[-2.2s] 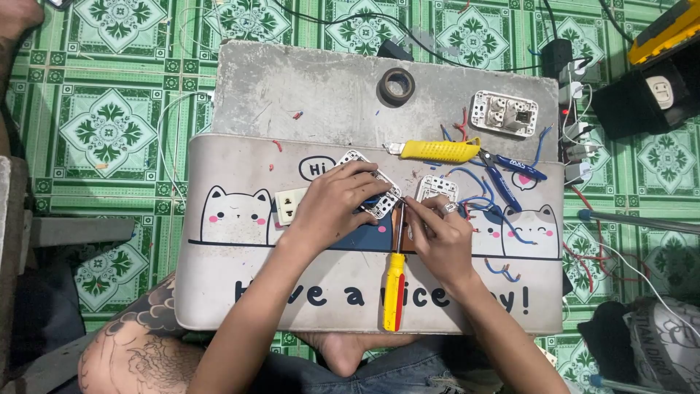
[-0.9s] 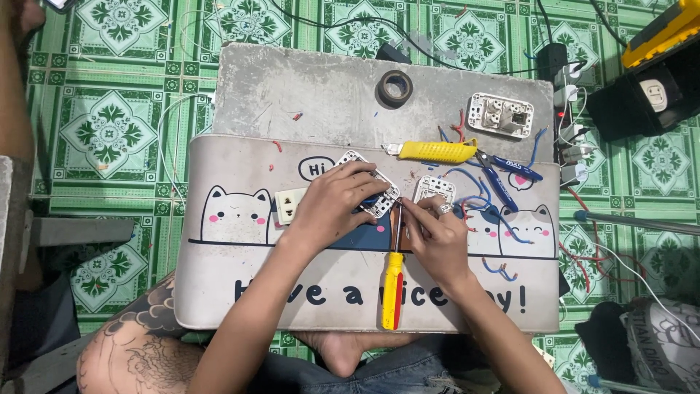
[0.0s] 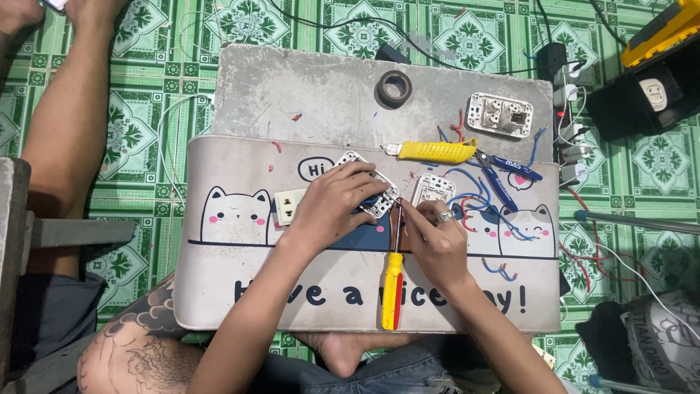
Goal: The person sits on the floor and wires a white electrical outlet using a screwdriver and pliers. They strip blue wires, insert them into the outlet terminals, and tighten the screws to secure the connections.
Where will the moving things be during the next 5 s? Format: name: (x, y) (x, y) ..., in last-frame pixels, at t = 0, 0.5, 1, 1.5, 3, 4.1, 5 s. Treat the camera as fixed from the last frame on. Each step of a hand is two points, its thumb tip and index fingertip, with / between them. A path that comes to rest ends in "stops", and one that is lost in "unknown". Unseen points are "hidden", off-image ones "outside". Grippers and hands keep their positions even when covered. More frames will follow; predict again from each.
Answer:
left hand: (370, 222)/(383, 189) (370, 222)/(384, 189) (370, 223)/(383, 189) (371, 222)/(383, 188) (371, 221)/(383, 188) (373, 223)/(381, 189) (373, 223)/(386, 174)
right hand: (412, 212)/(406, 201) (411, 211)/(404, 202) (412, 210)/(405, 202) (408, 204)/(406, 202) (403, 198)/(404, 199) (400, 196)/(401, 197) (395, 190)/(397, 193)

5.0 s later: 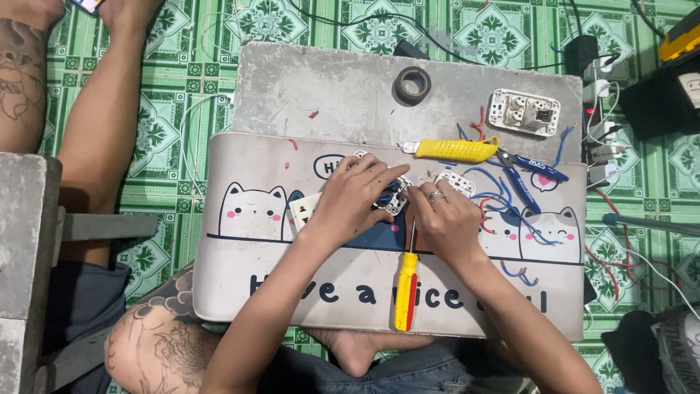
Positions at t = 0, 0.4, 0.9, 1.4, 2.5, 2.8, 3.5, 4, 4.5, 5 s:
left hand: (389, 221)/(403, 171) (388, 221)/(403, 172) (389, 218)/(399, 183) (390, 217)/(400, 184) (390, 215)/(400, 185) (391, 214)/(400, 184) (391, 215)/(399, 185) (392, 216)/(400, 183) (389, 217)/(403, 167) (389, 214)/(404, 168)
right hand: (412, 187)/(414, 190) (411, 188)/(412, 187) (437, 204)/(436, 196) (431, 196)/(424, 196) (419, 190)/(417, 194) (415, 190)/(416, 194) (411, 194)/(408, 188) (425, 195)/(416, 195) (411, 193)/(406, 191) (418, 194)/(416, 198)

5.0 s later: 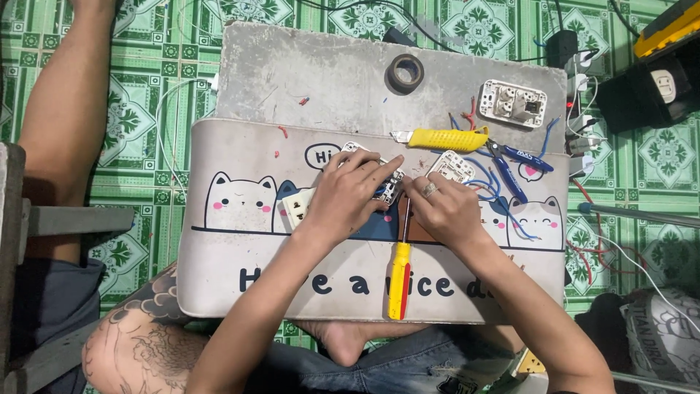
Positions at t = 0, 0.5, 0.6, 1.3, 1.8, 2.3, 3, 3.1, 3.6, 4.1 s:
left hand: (382, 206)/(399, 159) (383, 206)/(400, 154) (382, 208)/(397, 153) (383, 208)/(395, 166) (384, 208)/(390, 175) (381, 208)/(391, 168) (386, 210)/(391, 161) (386, 209)/(391, 162) (381, 207)/(394, 164) (382, 208)/(386, 161)

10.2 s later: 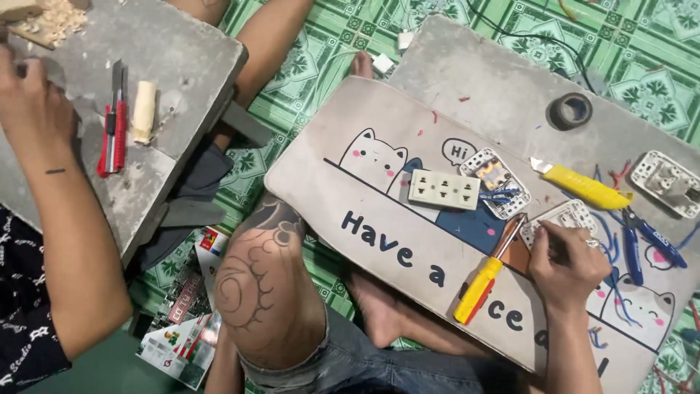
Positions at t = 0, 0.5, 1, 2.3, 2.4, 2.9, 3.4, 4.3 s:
white outlet with blue wires: (494, 184) (494, 184) (494, 184) (516, 180) (516, 182) (510, 182) (509, 181) (502, 185)
right hand: (542, 228)/(545, 224) (549, 220)/(550, 217) (557, 227)/(555, 221) (539, 223)/(537, 221) (541, 221)/(538, 220) (546, 217)/(540, 216) (546, 217)/(541, 217) (632, 357)/(659, 359)

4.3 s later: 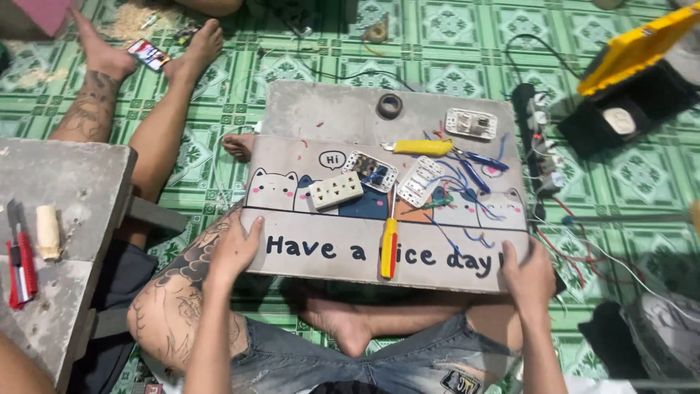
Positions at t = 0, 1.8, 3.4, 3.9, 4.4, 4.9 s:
left hand: (260, 218)/(241, 213) (284, 135)/(266, 122) (410, 297)/(427, 289) (266, 152)/(251, 135) (271, 133)/(256, 126) (376, 191)/(386, 152)
right hand: (510, 243)/(529, 237) (503, 237)/(535, 251) (539, 278)/(522, 248) (541, 210)/(540, 207) (530, 211)/(533, 204) (393, 236)/(403, 217)

